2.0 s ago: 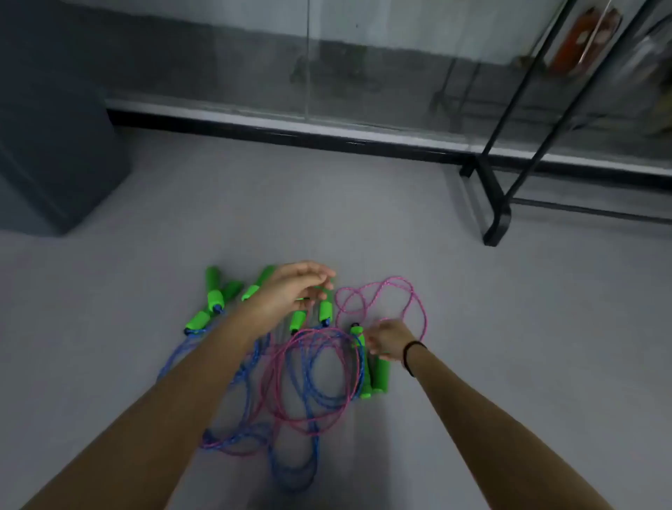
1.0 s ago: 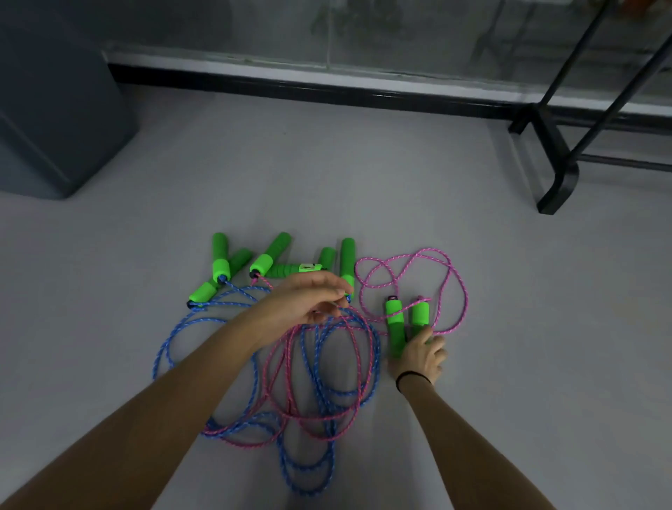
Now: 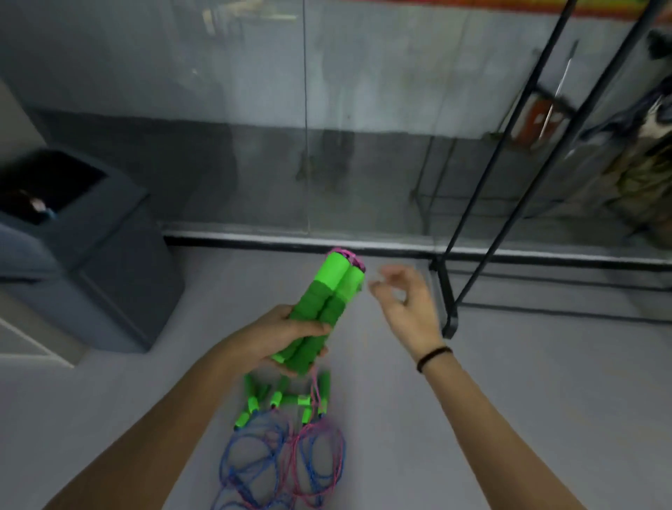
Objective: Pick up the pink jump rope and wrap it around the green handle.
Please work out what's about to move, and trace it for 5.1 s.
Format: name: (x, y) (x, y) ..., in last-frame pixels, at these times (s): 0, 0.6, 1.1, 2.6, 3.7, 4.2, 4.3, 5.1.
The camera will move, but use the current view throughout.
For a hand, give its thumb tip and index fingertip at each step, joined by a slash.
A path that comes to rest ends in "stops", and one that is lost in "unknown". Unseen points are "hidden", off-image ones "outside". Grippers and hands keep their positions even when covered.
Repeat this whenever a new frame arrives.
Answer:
pink jump rope with green handles: (323, 305) (270, 51) outside outside outside outside outside outside
left hand: (331, 335)/(327, 335) (212, 89)/(208, 83) outside outside outside (216, 31)/outside (214, 73)/outside outside
right hand: (370, 282)/(374, 268) (393, 107)/(371, 117) (276, 32)/(276, 51) outside outside/(235, 24) outside outside outside

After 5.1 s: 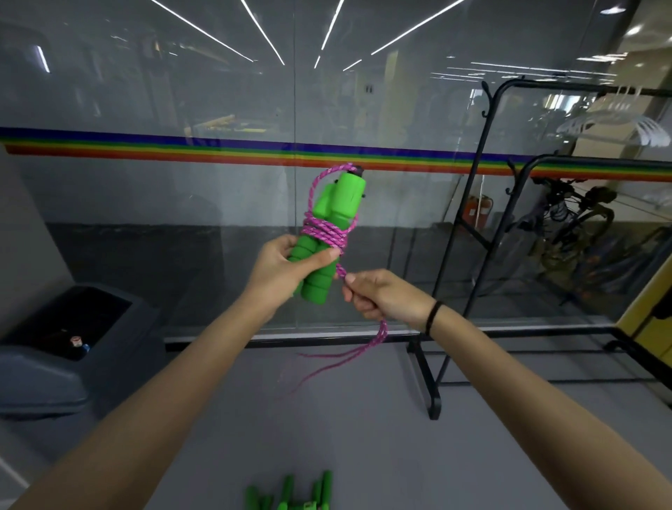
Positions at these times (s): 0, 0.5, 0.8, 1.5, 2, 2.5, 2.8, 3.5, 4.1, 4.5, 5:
pink jump rope with green handles: (328, 231) (328, 286) (342, 341) (333, 280) (360, 326) (332, 263) (340, 295) (347, 290) (330, 295) (313, 288) (310, 276)
left hand: (340, 256)/(325, 251) (312, 306)/(307, 265) (318, 361)/(329, 317) (323, 309)/(308, 268) (337, 355)/(336, 308) (335, 293)/(309, 268) (332, 322)/(309, 284) (349, 318)/(342, 295) (366, 321)/(350, 312) (332, 319)/(323, 319) (328, 313)/(316, 285)
right hand: (345, 274)/(349, 299) (352, 311)/(358, 316) (366, 266)/(364, 268) (341, 317)/(346, 324) (351, 282)/(352, 291) (351, 300)/(356, 324) (346, 334)/(345, 330) (355, 304)/(345, 309) (358, 307)/(351, 289) (374, 302)/(369, 303) (398, 285)/(398, 286)

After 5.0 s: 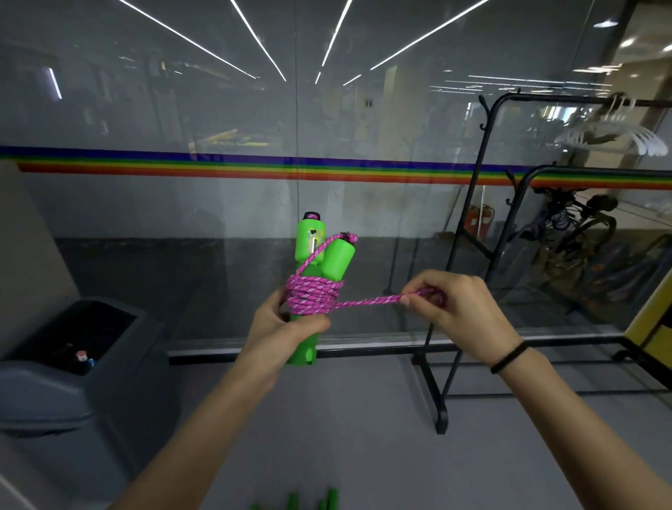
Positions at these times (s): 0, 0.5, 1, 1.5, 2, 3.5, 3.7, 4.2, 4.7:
pink jump rope with green handles: (315, 290) (356, 275) (353, 278) (348, 281) (342, 275) (343, 272) (348, 282) (342, 304) (345, 304)
left hand: (333, 327)/(321, 299) (396, 316)/(366, 272) (378, 316)/(345, 254) (378, 324)/(338, 260) (373, 317)/(329, 253) (367, 319)/(335, 247) (360, 326)/(344, 254) (362, 348)/(339, 283) (362, 333)/(342, 284)
right hand: (402, 298)/(402, 300) (363, 292)/(350, 275) (375, 289)/(375, 269) (365, 290)/(364, 281) (362, 297)/(356, 285) (346, 298)/(353, 275) (348, 312)/(362, 297) (355, 315)/(360, 308) (370, 338)/(370, 316)

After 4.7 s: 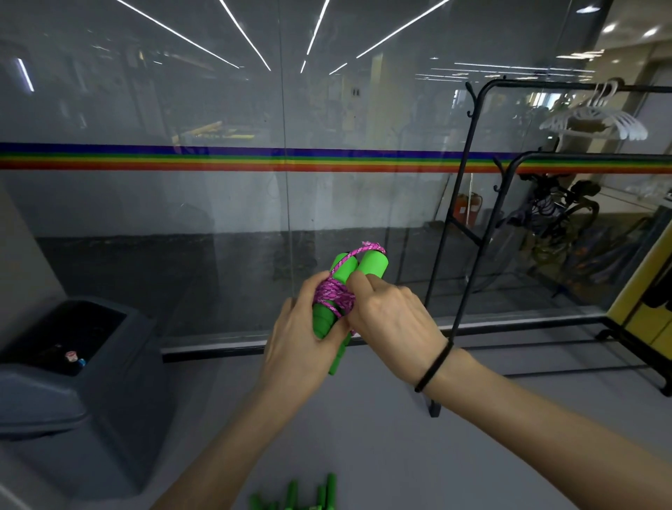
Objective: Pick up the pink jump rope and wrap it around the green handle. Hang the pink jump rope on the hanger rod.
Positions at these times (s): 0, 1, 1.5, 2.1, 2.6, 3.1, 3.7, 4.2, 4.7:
pink jump rope with green handles: (338, 292) (321, 292) (332, 351) (355, 384) (388, 360) (426, 307) (463, 251) stops
left hand: (356, 320)/(335, 272) (323, 317)/(314, 282) (354, 372)/(354, 358) (363, 424)/(362, 392) (385, 358)/(390, 366) (427, 270)/(425, 309) (471, 197)/(473, 192) (490, 190)/(494, 187) (491, 197)/(493, 192)
right hand: (364, 325)/(363, 303) (395, 253)/(397, 253) (317, 296)/(323, 289) (337, 307)/(343, 309) (373, 274)/(379, 276) (428, 227)/(432, 228) (475, 186)/(474, 185) (496, 184)/(498, 184) (498, 191)/(501, 191)

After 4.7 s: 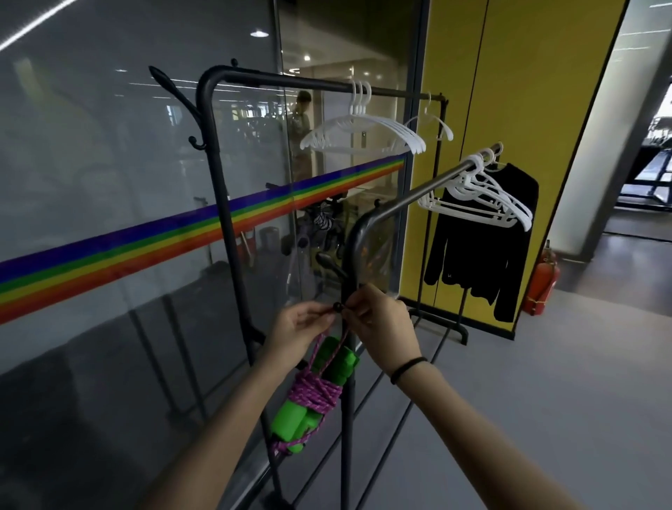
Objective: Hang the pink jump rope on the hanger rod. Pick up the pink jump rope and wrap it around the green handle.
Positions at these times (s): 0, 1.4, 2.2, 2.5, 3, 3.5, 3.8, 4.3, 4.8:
pink jump rope with green handles: (314, 392) (318, 406) (326, 382) (320, 366) stops
left hand: (331, 320)/(333, 311) (313, 365)/(308, 355) (310, 398)/(302, 389) outside unknown
right hand: (344, 309)/(348, 306) (347, 307)/(349, 308) (361, 370)/(356, 373) outside unknown

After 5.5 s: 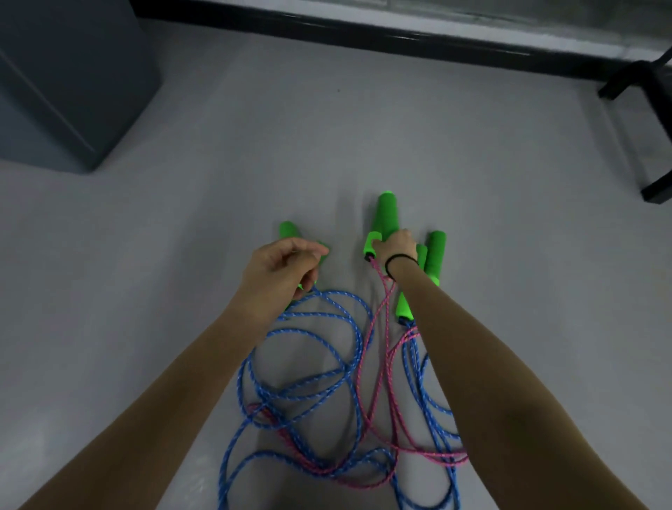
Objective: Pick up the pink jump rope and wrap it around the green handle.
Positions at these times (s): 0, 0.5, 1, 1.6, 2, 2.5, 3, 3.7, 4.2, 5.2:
pink jump rope with green handles: (382, 289) (387, 258) hidden hidden hidden hidden hidden hidden hidden hidden
left hand: (314, 256)/(329, 254) (340, 229)/(346, 208) unknown
right hand: (376, 242)/(398, 241) (361, 223)/(366, 230) unknown

